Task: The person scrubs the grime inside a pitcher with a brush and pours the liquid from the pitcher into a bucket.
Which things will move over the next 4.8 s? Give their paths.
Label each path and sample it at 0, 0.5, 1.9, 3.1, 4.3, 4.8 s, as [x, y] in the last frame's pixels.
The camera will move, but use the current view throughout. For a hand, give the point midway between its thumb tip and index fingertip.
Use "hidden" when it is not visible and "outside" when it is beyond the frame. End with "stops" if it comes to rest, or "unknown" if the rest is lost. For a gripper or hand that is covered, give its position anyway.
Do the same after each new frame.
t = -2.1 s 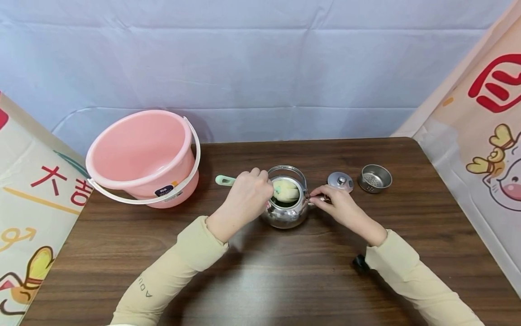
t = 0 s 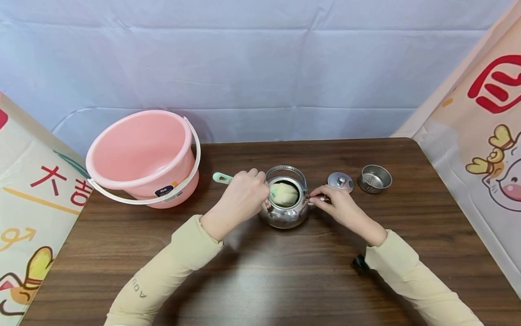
sponge brush with green handle: [282, 193] [286, 192] [281, 193] [287, 168] [262, 173] [237, 177]
left hand: [262, 189] [268, 193] [260, 182] [248, 172] [228, 196] [204, 202]

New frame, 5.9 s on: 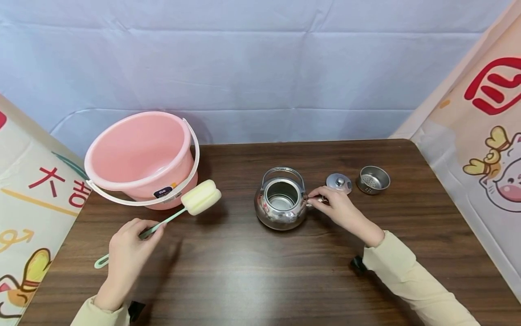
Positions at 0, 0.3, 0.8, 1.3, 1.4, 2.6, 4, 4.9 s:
sponge brush with green handle: [199, 198] [195, 203] [193, 215] [191, 220] [192, 221] [190, 225] [186, 218] [186, 218]
left hand: [167, 227] [162, 232] [161, 240] [159, 244] [160, 246] [169, 247] [234, 196] [259, 188]

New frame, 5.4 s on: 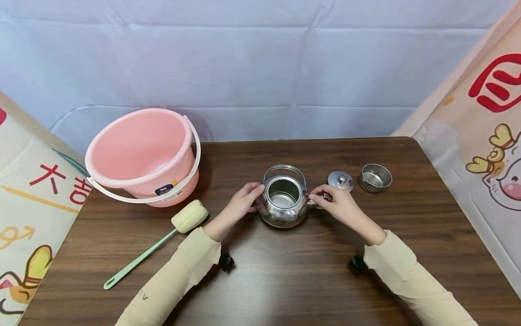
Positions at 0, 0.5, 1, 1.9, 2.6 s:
stainless steel pitcher (teapot): [282, 201] [283, 201] [278, 200] [254, 168] [227, 134]
left hand: [268, 185] [268, 185] [264, 185] [235, 152] [206, 121]
right hand: [316, 196] [316, 196] [312, 196] [292, 162] [269, 127]

